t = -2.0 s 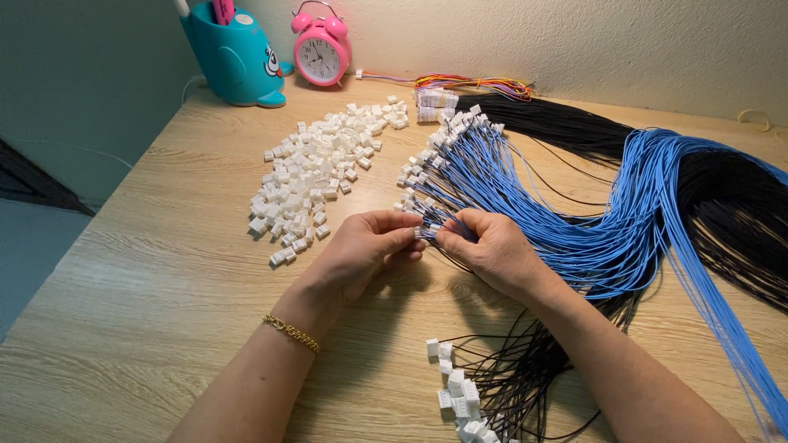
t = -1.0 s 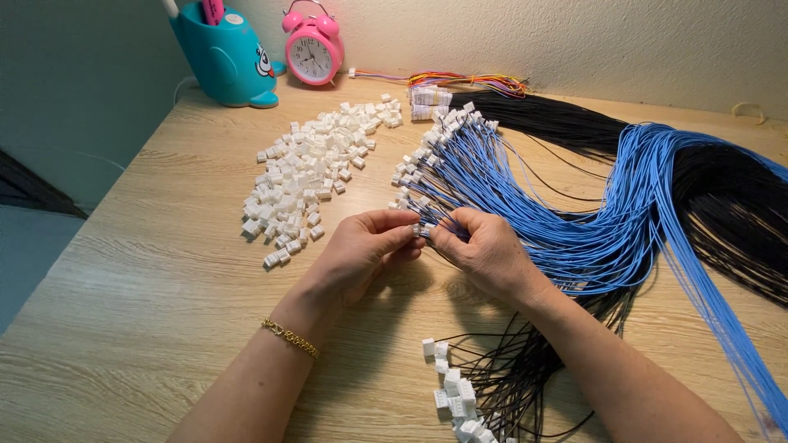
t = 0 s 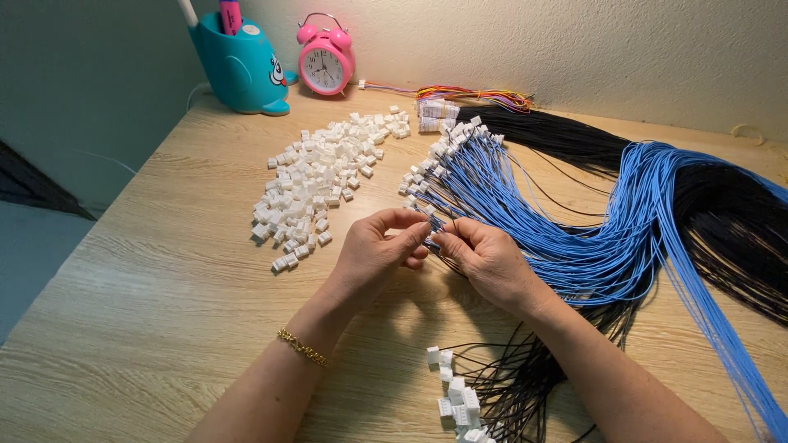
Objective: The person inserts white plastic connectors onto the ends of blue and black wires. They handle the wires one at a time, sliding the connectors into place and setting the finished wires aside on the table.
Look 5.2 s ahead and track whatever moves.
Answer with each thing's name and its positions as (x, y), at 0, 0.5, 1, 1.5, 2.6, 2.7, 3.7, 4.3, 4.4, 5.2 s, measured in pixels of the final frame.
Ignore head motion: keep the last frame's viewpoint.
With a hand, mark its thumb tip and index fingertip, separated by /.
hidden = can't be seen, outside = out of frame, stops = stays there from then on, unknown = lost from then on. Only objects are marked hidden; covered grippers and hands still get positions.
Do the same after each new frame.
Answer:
small bunch of blue wires: (451, 226) (448, 221) (475, 208) (473, 213) (463, 231) stops
white connector on black wire: (430, 236) (425, 240) (416, 259) (416, 259) hidden hidden hidden hidden hidden hidden
white connector on black wire: (433, 356) (433, 356) (441, 359) hidden (425, 238) stops
left hand: (430, 227)/(427, 219) (428, 219)/(427, 223) (434, 377)/(437, 339) (434, 328)/(433, 320) (422, 233)/(428, 226) (423, 233)/(430, 226) stops
right hand: (440, 235)/(438, 245) (434, 224)/(431, 231) (457, 212)/(459, 212) (455, 219)/(456, 221) (451, 239)/(452, 247) (446, 243)/(450, 249) stops

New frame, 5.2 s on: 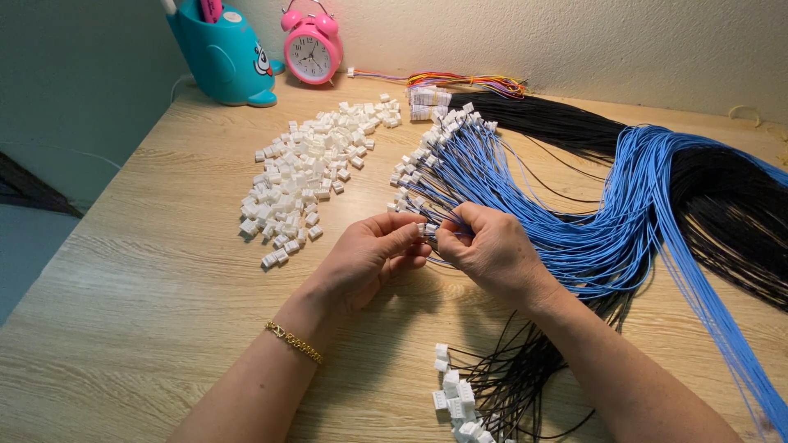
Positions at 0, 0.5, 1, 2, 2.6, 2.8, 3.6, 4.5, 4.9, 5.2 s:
small bunch of blue wires: (453, 221) (448, 222) (478, 185) (504, 338) (498, 265) (504, 262) (505, 257) (472, 247) (469, 249) (463, 246)
white connector on black wire: (441, 351) (441, 351) (441, 351) (462, 376) (437, 311) (429, 306) (413, 265) (415, 246) stops
left hand: (417, 224)/(425, 220) (422, 228)/(427, 222) (415, 231)/(420, 219) (480, 380)/(457, 362) (426, 329)/(413, 285) (443, 336)/(441, 286) (427, 272)/(419, 246) (415, 245)/(424, 240) (411, 242)/(420, 236) (410, 242)/(421, 235)
right hand: (437, 234)/(442, 236) (434, 236)/(434, 240) (471, 187)/(463, 195) (501, 335)/(512, 330) (494, 266)/(489, 266) (498, 262)/(492, 264) (493, 257)/(488, 265) (440, 245)/(442, 241) (442, 250)/(446, 247) (438, 254)/(443, 254)

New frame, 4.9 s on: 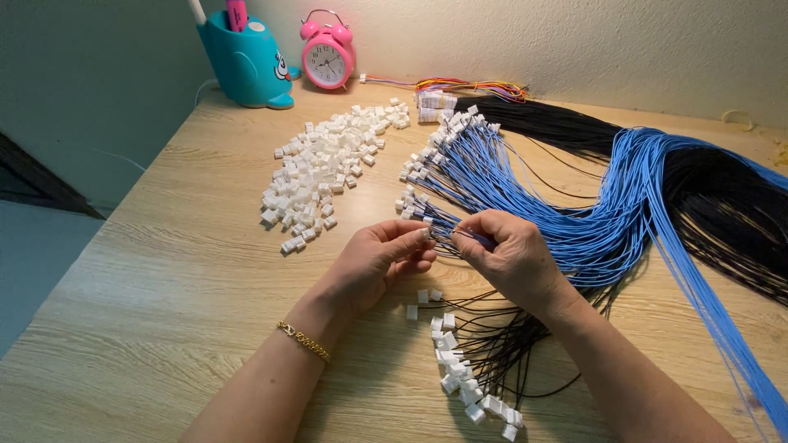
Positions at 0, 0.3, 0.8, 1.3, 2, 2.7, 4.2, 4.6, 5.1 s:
small bunch of blue wires: (475, 237) (470, 234) (469, 236) (465, 243) (463, 246) (467, 223) (470, 225) stops
white connector on black wire: (411, 313) (411, 313) (411, 313) (411, 313) (411, 313) (411, 313) (422, 297) hidden hidden
left hand: (421, 232)/(429, 227) (421, 232)/(430, 226) (423, 235)/(432, 229) (428, 238)/(434, 233) (432, 239)/(436, 234) (432, 230)/(427, 210) (430, 316)/(425, 301) (428, 322)/(423, 307) (427, 315)/(428, 304)

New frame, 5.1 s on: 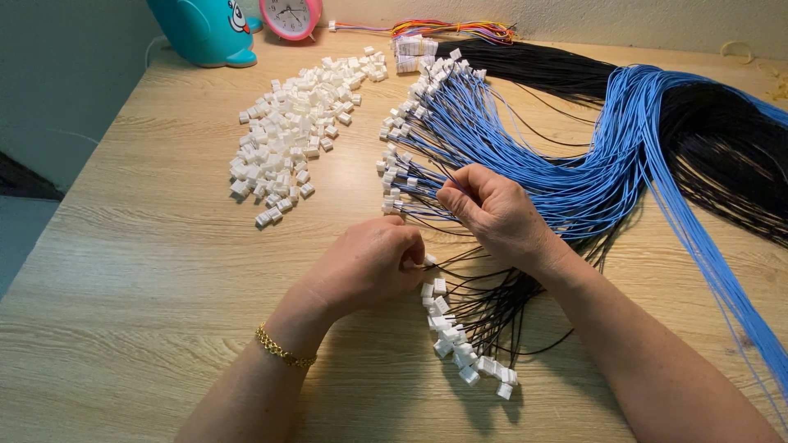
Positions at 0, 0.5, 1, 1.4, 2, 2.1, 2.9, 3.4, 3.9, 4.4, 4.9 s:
small bunch of blue wires: (456, 183) (455, 180) (454, 182) (453, 181) (455, 199) (456, 200) (449, 205) (447, 206) (453, 200) (465, 184) (449, 202)
white connector on black wire: hidden hidden (402, 275) (403, 214) (407, 203) (407, 203) (414, 208) (416, 207) (422, 211) stops
left hand: (416, 276)/(416, 265) (449, 309)/(446, 285) (407, 297)/(400, 277) (411, 229)/(411, 211) (405, 202)/(414, 197) (402, 201)/(413, 197) (408, 198)/(419, 204) (414, 200)/(420, 207) stops
right hand: (443, 190)/(443, 199) (443, 191)/(443, 197) (442, 189)/(443, 198) (439, 192)/(439, 197) (438, 209)/(435, 209) (438, 208)/(436, 207) (436, 213)/(436, 211) (434, 212)/(435, 210) (433, 213)/(436, 214) (441, 203)/(443, 204) (435, 211)/(435, 211)

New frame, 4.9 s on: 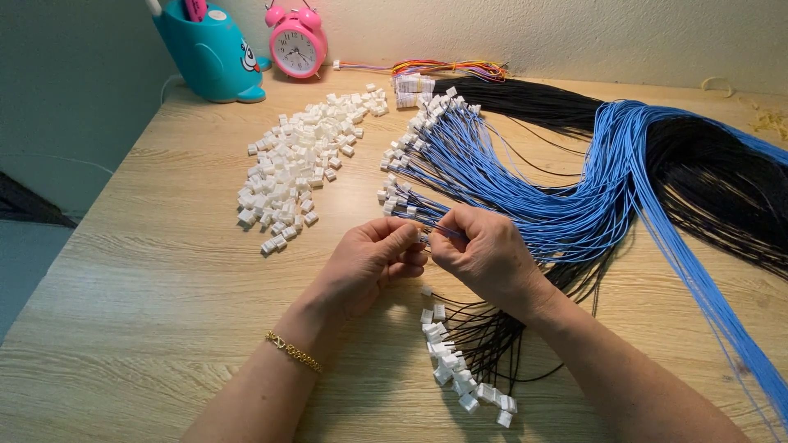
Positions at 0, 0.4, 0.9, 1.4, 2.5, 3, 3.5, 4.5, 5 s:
small bunch of blue wires: (447, 230) (439, 235) (495, 158) (448, 218) (460, 229) (456, 232) (449, 239) (464, 284) (477, 272)
white connector on black wire: (421, 236) (418, 234) (398, 222) hidden hidden hidden hidden hidden hidden
white connector on black wire: (426, 292) (426, 292) (426, 292) (427, 287) (417, 235) (419, 235) (424, 240) (405, 228) hidden
left hand: (414, 224)/(420, 230) (418, 227)/(422, 232) (408, 224)/(399, 207) (427, 295)/(430, 289) (418, 237)/(426, 232) (421, 239)/(428, 234) (422, 240)/(429, 236) (421, 239)/(416, 223) (437, 259)/(455, 257)
right hand: (433, 238)/(433, 238) (425, 234)/(426, 242) (501, 174)/(483, 171) (448, 224)/(447, 231) (441, 235)/(442, 240) (439, 238)/(442, 244) (432, 241)/(435, 244) (460, 307)/(463, 304) (466, 297)/(478, 298)

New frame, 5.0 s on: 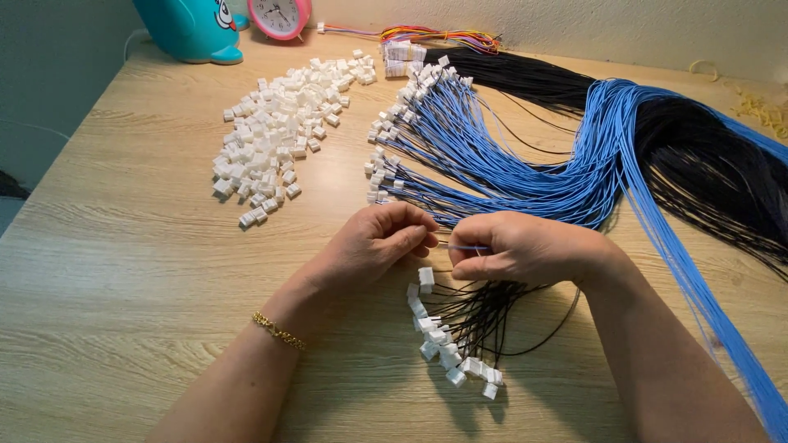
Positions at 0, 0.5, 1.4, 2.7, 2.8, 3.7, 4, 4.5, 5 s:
small bunch of blue wires: (465, 247) (458, 224) (436, 230) (433, 213) (434, 213) (428, 192) (426, 184) hidden hidden
white connector on black wire: (426, 277) (420, 227) (419, 218) (414, 209) (415, 210) (409, 199) (407, 166) (417, 123) (381, 167)
left hand: (425, 234)/(443, 232) (426, 233)/(442, 221) (417, 209)/(426, 200) (408, 201)/(421, 199) (409, 200)/(421, 199) (406, 195)/(415, 191) (404, 173)/(411, 170) (415, 138)/(418, 133) (390, 179)/(399, 160)
right hand: (454, 273)/(466, 274) (446, 235)/(453, 239) (437, 228)/(447, 243) (434, 216)/(438, 228) (433, 214)/(438, 226) (445, 187)/(441, 186) (526, 218)/(509, 218) (580, 262)/(566, 260) outside

